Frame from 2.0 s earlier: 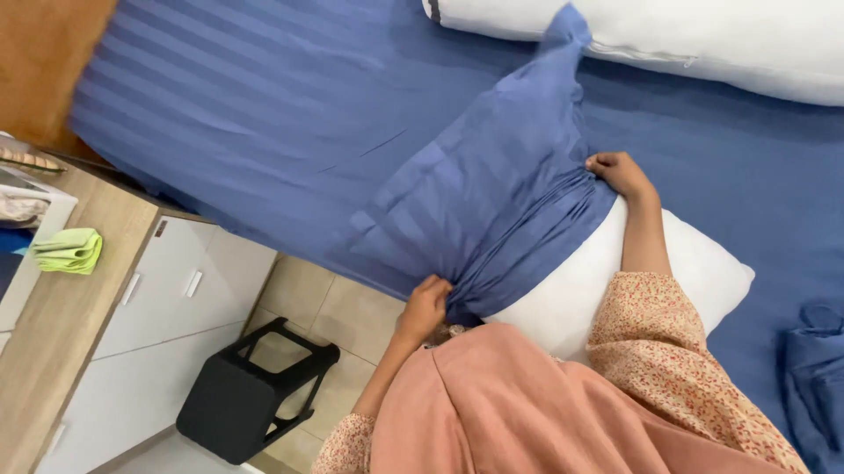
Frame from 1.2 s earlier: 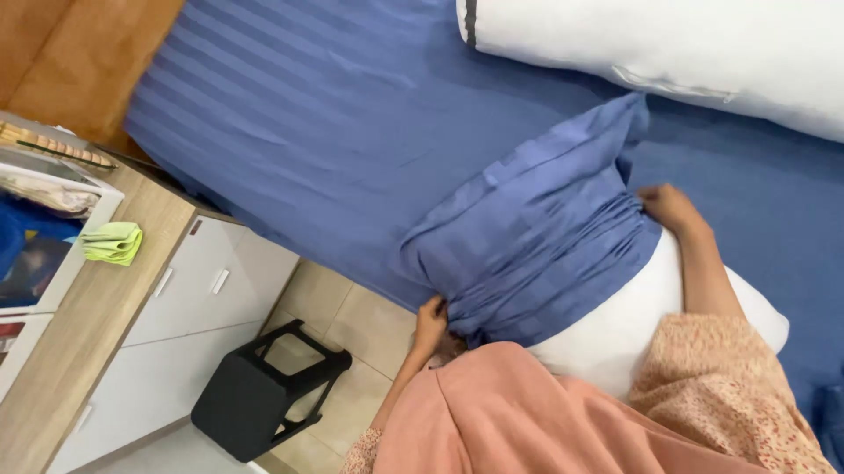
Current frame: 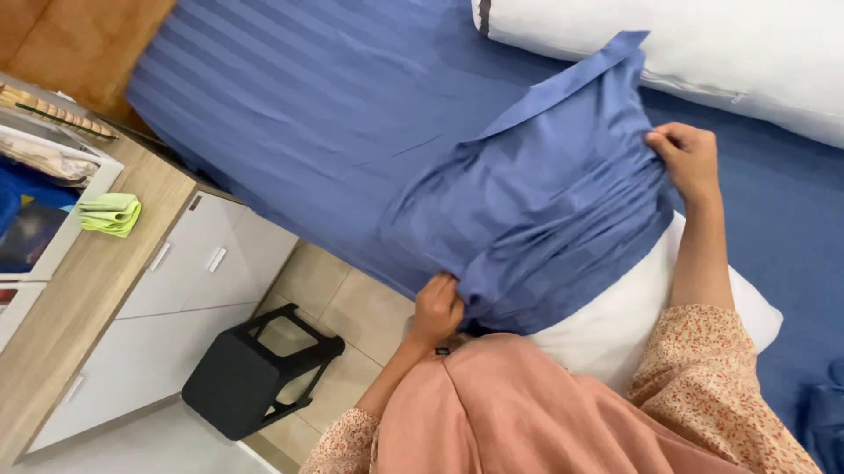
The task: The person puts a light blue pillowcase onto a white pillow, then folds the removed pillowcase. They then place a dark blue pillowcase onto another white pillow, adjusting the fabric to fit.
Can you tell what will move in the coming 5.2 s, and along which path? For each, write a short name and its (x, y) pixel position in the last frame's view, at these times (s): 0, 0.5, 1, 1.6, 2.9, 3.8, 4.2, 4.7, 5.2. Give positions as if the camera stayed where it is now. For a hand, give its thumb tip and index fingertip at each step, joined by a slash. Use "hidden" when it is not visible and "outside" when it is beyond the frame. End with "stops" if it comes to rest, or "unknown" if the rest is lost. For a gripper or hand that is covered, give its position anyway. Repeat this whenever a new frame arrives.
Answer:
white rectangular pillow: (600, 283) (605, 267) (592, 262) (590, 247) (518, 208) (485, 195) (491, 198) (485, 201) (468, 188)
blue striped pillowcase: (541, 204) (545, 200) (535, 201) (526, 179) (432, 149) (416, 188) (423, 191) (422, 202) (428, 172)
left hand: (457, 290)/(456, 285) (463, 238)/(461, 231) (500, 186)/(494, 178) (451, 176)/(428, 166) (374, 221)/(384, 201) (317, 242)/(332, 216) (389, 124)/(374, 101) (387, 120)/(374, 107) (359, 85)/(357, 83)
right hand: (638, 143)/(641, 143) (647, 132)/(652, 129) (635, 162)/(639, 159) (682, 248)/(709, 252) (450, 271)/(455, 271) (549, 305)/(557, 305) (529, 235)/(550, 248) (461, 130)/(477, 132) (599, 141)/(606, 147)

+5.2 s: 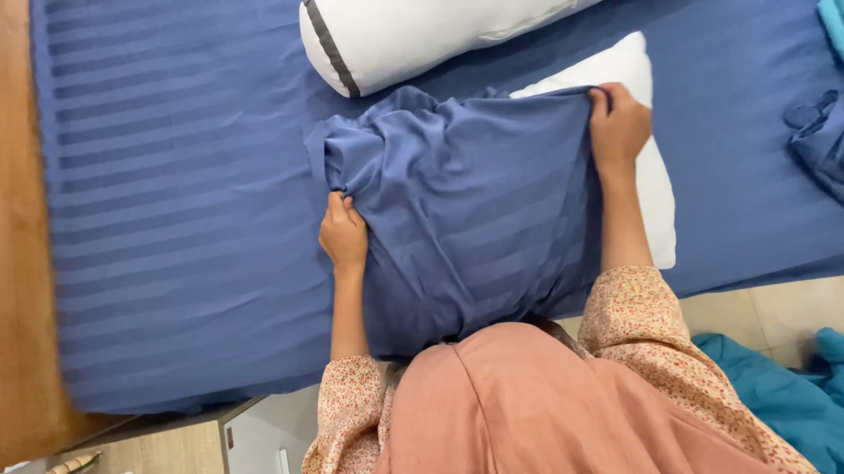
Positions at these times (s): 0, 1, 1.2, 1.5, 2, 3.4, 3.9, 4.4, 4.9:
white rectangular pillow: (508, 204) (520, 193) (515, 184) (527, 184) (523, 186) (518, 197) (519, 191) (528, 172) (540, 177)
blue striped pillowcase: (464, 217) (481, 213) (474, 205) (488, 191) (483, 198) (497, 208) (510, 190) (521, 175) (527, 179)
left hand: (349, 196)/(343, 195) (414, 136)/(396, 136) (410, 132)/(393, 134) (388, 137)/(377, 154) (380, 170)/(363, 152) (399, 258)/(369, 240) (438, 215)/(398, 179) (420, 177)/(392, 155) (390, 122)/(371, 125)
right hand: (585, 91)/(591, 92) (482, 102)/(506, 109) (490, 88)/(504, 96) (560, 38)/(562, 50) (589, 110)/(610, 110) (679, 203)/(681, 213) (638, 88)/(646, 90) (632, 69)/(647, 76) (602, 36)/(609, 41)

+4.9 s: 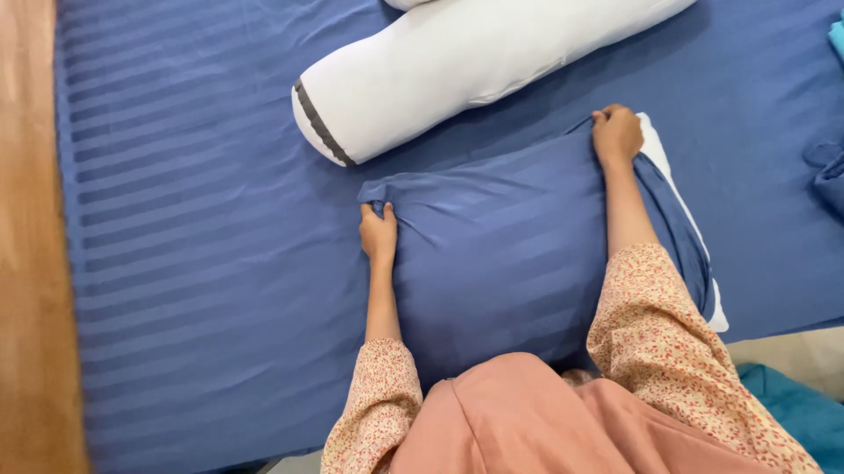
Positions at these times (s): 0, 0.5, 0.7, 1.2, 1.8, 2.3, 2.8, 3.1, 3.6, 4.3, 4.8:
white rectangular pillow: (541, 250) (517, 172) (506, 232) (498, 283) (484, 299) (512, 294) (508, 276) (493, 287) (454, 336) (434, 308) (457, 314)
blue striped pillowcase: (527, 253) (478, 134) (441, 204) (439, 242) (455, 248) (477, 253) (480, 241) (462, 242) (431, 300) (435, 282) (445, 281)
left hand: (387, 203)/(368, 205) (291, 207)/(245, 198) (332, 300)/(312, 276) (416, 308)/(401, 288) (477, 313)/(469, 311) (481, 303)/(467, 275) (489, 295)/(479, 269) (431, 283)/(430, 278) (382, 306)/(369, 283) (423, 270)/(406, 237) (458, 295)/(454, 258)
right hand: (593, 109)/(601, 112) (763, 86)/(756, 103) (615, 246)/(623, 247) (561, 270)/(581, 257) (597, 275)/(612, 272) (632, 263)/(644, 261) (668, 236)/(673, 246) (611, 258)/(625, 259) (551, 274)/(560, 274) (596, 245)/(609, 252) (613, 338)/(607, 344)

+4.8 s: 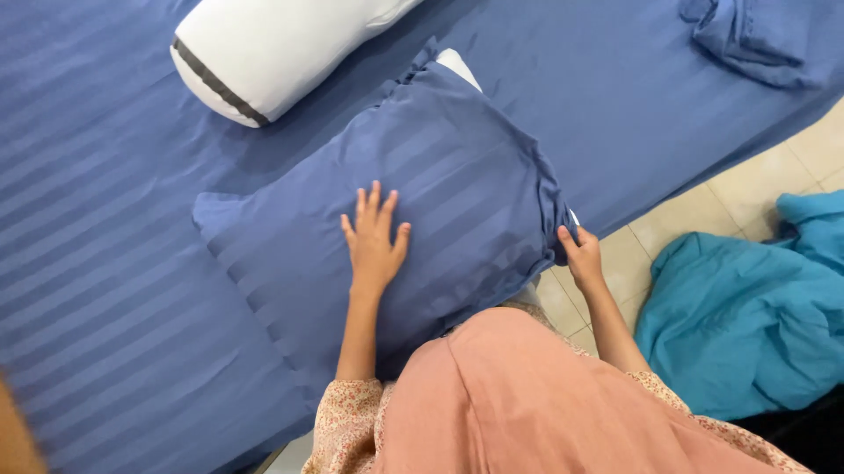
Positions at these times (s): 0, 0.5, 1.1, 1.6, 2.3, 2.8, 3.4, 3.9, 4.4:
white rectangular pillow: (393, 221) (389, 217) (435, 176) (435, 176) (453, 189) (414, 183) (392, 178) (441, 148) (501, 174)
blue striped pillowcase: (393, 221) (386, 218) (410, 216) (442, 204) (441, 209) (402, 195) (374, 189) (391, 170) (422, 191)
left hand: (406, 227)/(391, 193) (463, 238)/(459, 202) (451, 191)/(452, 180) (455, 158)/(441, 125) (337, 221)/(305, 213) (249, 239)/(235, 249) (369, 257)/(343, 268) (508, 210)/(467, 216) (502, 272)/(474, 269)
right hand: (563, 225)/(560, 234) (590, 164)/(596, 167) (478, 65)/(489, 74) outside (482, 122)/(489, 91) (498, 55)/(491, 55) (537, 160)/(520, 166) (494, 122)/(487, 128) (538, 85)/(530, 89)

